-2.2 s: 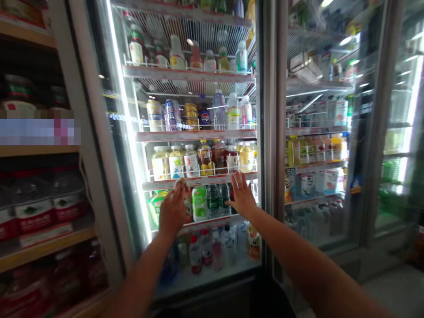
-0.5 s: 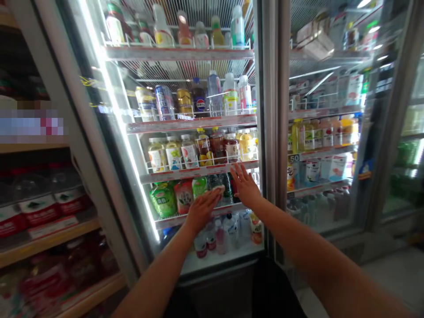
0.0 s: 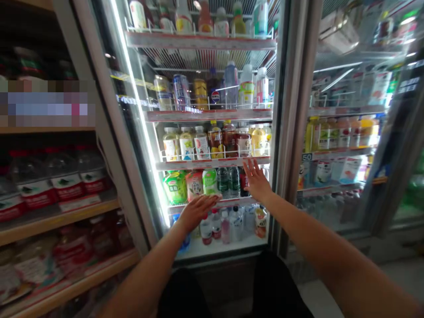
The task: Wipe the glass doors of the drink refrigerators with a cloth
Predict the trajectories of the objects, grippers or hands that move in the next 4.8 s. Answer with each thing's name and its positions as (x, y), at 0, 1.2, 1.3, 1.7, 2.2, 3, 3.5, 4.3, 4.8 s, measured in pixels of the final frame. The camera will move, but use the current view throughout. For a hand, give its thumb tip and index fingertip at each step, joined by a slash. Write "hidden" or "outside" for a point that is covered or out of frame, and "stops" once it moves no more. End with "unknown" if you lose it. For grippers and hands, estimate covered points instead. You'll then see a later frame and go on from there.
small crumpled beige cloth: (213, 198) (184, 158) (207, 169) (224, 159) (219, 136) (228, 194) (216, 177) (209, 184) (216, 194)
left hand: (202, 205)/(215, 197) (188, 175)/(191, 158) (197, 177)/(207, 163) (213, 166)/(226, 155) (216, 155)/(227, 144) (217, 199)/(230, 191) (212, 194)/(225, 184) (203, 198)/(206, 183) (185, 188)/(179, 174)
right hand: (246, 189)/(243, 163) (246, 188)/(244, 164) (246, 188)/(243, 163) (247, 188)/(243, 163) (247, 188)/(244, 163) (246, 189)/(243, 164) (246, 188)/(243, 164) (226, 197)/(215, 184) (222, 196)/(215, 193)

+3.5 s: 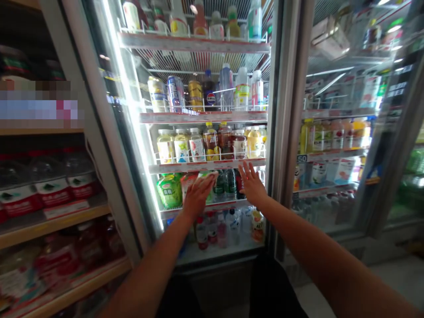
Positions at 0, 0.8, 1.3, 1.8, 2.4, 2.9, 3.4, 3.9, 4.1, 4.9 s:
small crumpled beige cloth: (211, 178) (203, 186) (211, 196) (210, 197) (204, 174) (205, 174) (212, 166) (206, 158) (206, 170) (246, 158)
left hand: (207, 196)/(220, 186) (197, 200)/(201, 185) (178, 191)/(173, 176) stops
right hand: (241, 190)/(239, 165) (221, 199)/(210, 186) (217, 198)/(210, 195) (217, 193)/(207, 188) (212, 179)/(204, 170) (211, 175)/(203, 169) (218, 167)/(209, 160) (212, 165)/(205, 157) (215, 168)/(206, 162) (249, 162)/(244, 156)

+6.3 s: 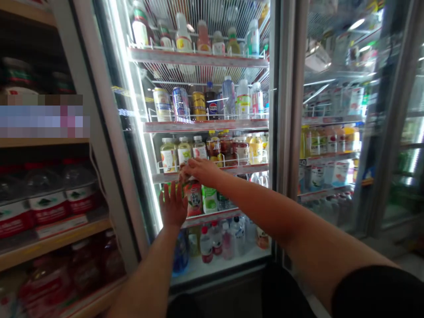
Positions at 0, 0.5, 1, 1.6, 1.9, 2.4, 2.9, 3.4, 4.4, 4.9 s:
small crumpled beige cloth: (185, 172) (223, 155) (247, 159) (250, 169) (225, 169) (194, 174) (207, 187) (206, 174) (196, 146) (206, 171)
left hand: (186, 197)/(180, 183) (186, 196)/(181, 182) (187, 196)/(181, 182) (186, 196)/(181, 182) (187, 197)/(181, 183) (187, 197)/(181, 184) (203, 198)/(208, 184) (197, 179)/(202, 165) (191, 162)/(199, 146) (187, 176)/(200, 161)
right hand: (193, 169)/(185, 167) (228, 160)/(221, 155) (251, 164)/(246, 158) (255, 172)/(249, 166) (229, 170)/(224, 165) (202, 174)/(197, 170) (239, 181)/(228, 167) (254, 187)/(247, 172) (255, 185)/(248, 172) (258, 185)/(247, 172)

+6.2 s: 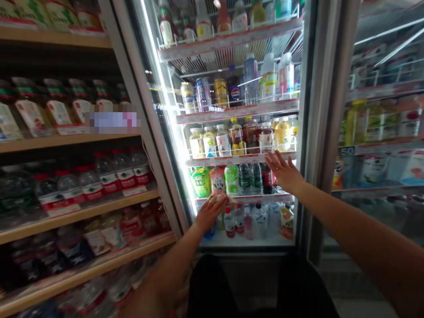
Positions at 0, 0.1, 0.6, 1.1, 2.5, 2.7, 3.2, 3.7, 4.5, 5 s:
small crumpled beige cloth: (224, 199) (226, 204) (239, 185) (238, 156) (252, 174) (246, 166) (256, 199) (256, 167) (253, 143) (249, 168)
left hand: (214, 206)/(225, 198) (217, 213)/(228, 205) (227, 192)/(237, 184) (225, 160)/(235, 149) (238, 172)/(250, 166) (237, 176)/(247, 168) (247, 202)/(258, 198) (244, 173)/(255, 166) (241, 155)/(253, 142) (231, 169)/(244, 159)

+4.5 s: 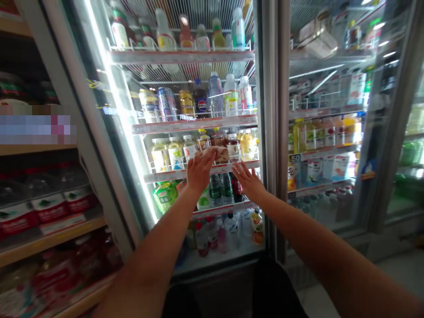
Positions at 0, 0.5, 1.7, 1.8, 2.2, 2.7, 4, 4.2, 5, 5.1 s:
small crumpled beige cloth: (219, 155) (217, 180) (230, 198) (235, 211) (225, 177) (192, 157) (223, 214) (225, 189) (233, 162) (229, 168)
left hand: (209, 167)/(219, 154) (199, 182)/(211, 172) (222, 210)/(230, 201) (227, 211)/(236, 206) (210, 181)/(220, 171) (187, 172)/(193, 159) (213, 215)/(223, 211) (212, 196)/(222, 188) (222, 171)/(230, 158) (219, 182)/(225, 168)

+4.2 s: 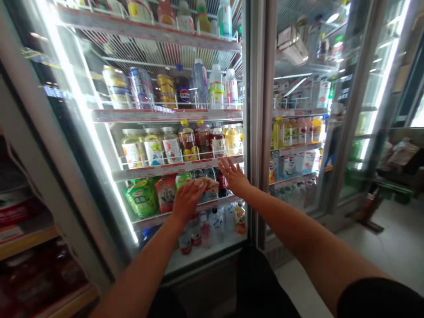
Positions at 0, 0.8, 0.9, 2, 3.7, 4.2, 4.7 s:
small crumpled beige cloth: (210, 186) (220, 158) (215, 164) (192, 149) hidden hidden hidden
left hand: (196, 194)/(207, 184) (208, 168)/(216, 153) (204, 178)/(211, 164) (181, 162)/(186, 148) unknown
right hand: (228, 187)/(217, 164) (227, 186)/(218, 166) (227, 186)/(219, 168) (226, 193)/(219, 168) (222, 191)/(220, 174) (222, 193)/(220, 175) (223, 195)/(221, 176)

